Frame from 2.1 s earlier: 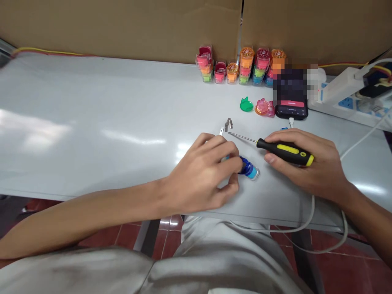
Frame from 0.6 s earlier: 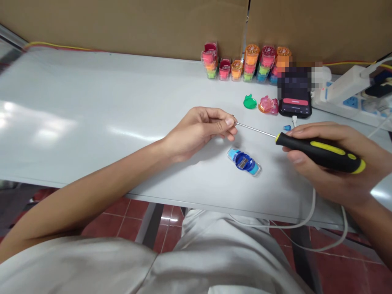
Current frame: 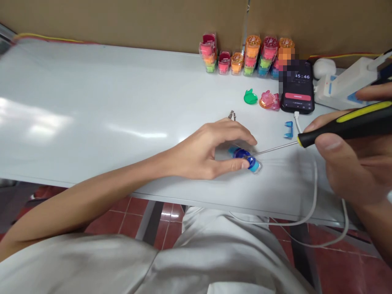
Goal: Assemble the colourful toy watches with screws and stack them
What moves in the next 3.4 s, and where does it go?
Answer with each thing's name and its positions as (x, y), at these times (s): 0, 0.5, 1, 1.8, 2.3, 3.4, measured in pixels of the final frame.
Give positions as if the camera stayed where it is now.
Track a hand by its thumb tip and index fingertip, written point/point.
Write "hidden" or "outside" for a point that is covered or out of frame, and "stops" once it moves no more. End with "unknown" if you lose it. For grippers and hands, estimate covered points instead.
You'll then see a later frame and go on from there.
black and yellow screwdriver: (337, 131) (333, 144) (330, 147) (330, 147) (329, 147) (317, 126)
blue toy watch body: (246, 158) (247, 163) (248, 163) (250, 163) stops
left hand: (247, 164)/(257, 152) (242, 167)/(251, 161) (244, 168)/(251, 164) (246, 170)/(253, 163) (246, 170)/(253, 163) (248, 173)/(253, 166)
right hand: (314, 136)/(328, 118) (303, 149)/(313, 135) (293, 159)/(344, 104) (295, 163)/(350, 104) (298, 158)/(344, 105) (285, 151)/(317, 79)

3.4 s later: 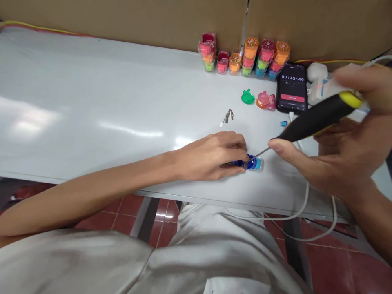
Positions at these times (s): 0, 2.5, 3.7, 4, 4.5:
black and yellow screwdriver: (309, 124) outside (313, 121) (313, 121) (297, 131)
blue toy watch body: (248, 163) (248, 157) (255, 133) (255, 133) (259, 134)
translucent blue watch lid: (284, 124) (284, 124) (307, 122) (307, 122) (296, 127)
left hand: (245, 170)/(250, 164) (246, 170)/(246, 159) (255, 103)/(268, 97) (256, 103)/(270, 97) (261, 128)/(273, 124)
right hand: (280, 148)/(309, 80) outside (288, 122)/(287, 122) (289, 122)/(287, 121) (286, 139)/(292, 133)

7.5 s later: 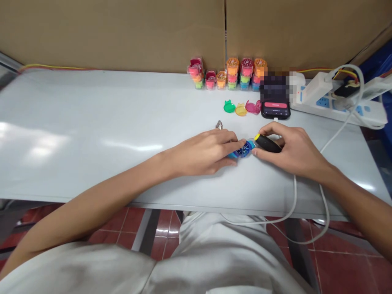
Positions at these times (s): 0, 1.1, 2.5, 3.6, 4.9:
black and yellow screwdriver: (268, 145) (267, 150) (288, 150) (276, 120) (272, 122)
blue toy watch body: (244, 150) (214, 92) (219, 74) stops
red and pink toy watch body: (211, 79) hidden (210, 83) (218, 142) (223, 157)
translucent blue watch lid: (244, 149) (214, 87) (219, 70) stops
left hand: (237, 164)/(246, 145) (222, 112)/(216, 89) (211, 98)/(215, 93) (211, 147)/(210, 148) (216, 130)/(221, 131)
right hand: (257, 151)/(260, 140) (257, 155)/(255, 145) (273, 131)/(276, 138) (291, 111)/(281, 111) (288, 120)/(278, 114)

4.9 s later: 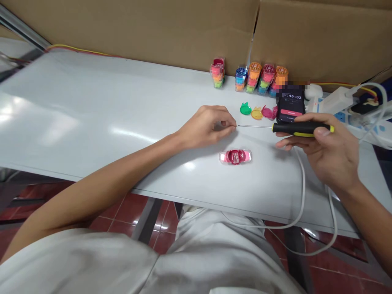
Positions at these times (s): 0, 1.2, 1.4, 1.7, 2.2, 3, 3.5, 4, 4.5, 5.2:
black and yellow screwdriver: (293, 128) (291, 138) (289, 140) (287, 141) (292, 139) (298, 139) (301, 139) (298, 141) (299, 141) (294, 131)
left hand: (233, 129)/(237, 130) (230, 166)/(219, 177) (230, 166)/(226, 176) (229, 163)/(231, 169) (230, 161)/(236, 159) (236, 159)/(238, 151) (235, 156)/(239, 151) (236, 158)/(240, 151) (236, 157)/(240, 152) (237, 158)/(243, 150)
right hand: (311, 128)/(299, 121) (303, 136)/(290, 130) (298, 138)/(286, 132) (297, 137)/(286, 132) (304, 137)/(291, 130) (308, 137)/(294, 130) (312, 138)/(298, 130) (309, 140)/(296, 131) (311, 140)/(297, 132) (288, 131)/(287, 124)

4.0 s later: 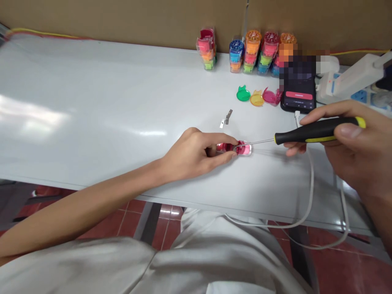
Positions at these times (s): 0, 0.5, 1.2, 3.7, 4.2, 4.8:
black and yellow screwdriver: (309, 133) (310, 133) (306, 122) (302, 97) (298, 93) (294, 90)
right hand: (324, 131)/(307, 120) (326, 131)/(308, 122) (298, 121)/(296, 111) (279, 119)/(284, 90) unknown

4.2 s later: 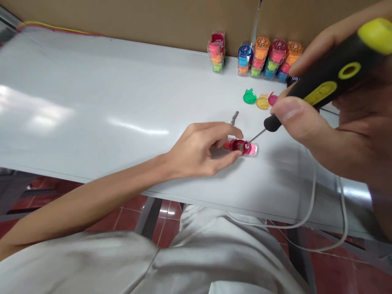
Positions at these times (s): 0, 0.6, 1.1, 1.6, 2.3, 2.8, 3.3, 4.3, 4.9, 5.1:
black and yellow screwdriver: (321, 95) (315, 91) (309, 97) (303, 98) (284, 87) (279, 91) (340, 60) (273, 132) stops
red and pink toy watch body: (241, 147) (244, 148) (245, 149) (245, 148) (245, 149) (245, 151) (248, 148) (247, 154) stops
translucent pink watch lid: (290, 99) (290, 99) (290, 99) (290, 99) (290, 99) (290, 99) (290, 99) (247, 136) (244, 143) (245, 146)
left hand: (239, 154)/(242, 142) (242, 153)/(245, 148) (244, 155)/(247, 151) (244, 155)/(248, 149) (244, 155)/(248, 150) (246, 157)/(248, 150) (243, 157)/(250, 152) (247, 152)/(249, 121) (246, 155)/(245, 137) (246, 151)/(242, 140)

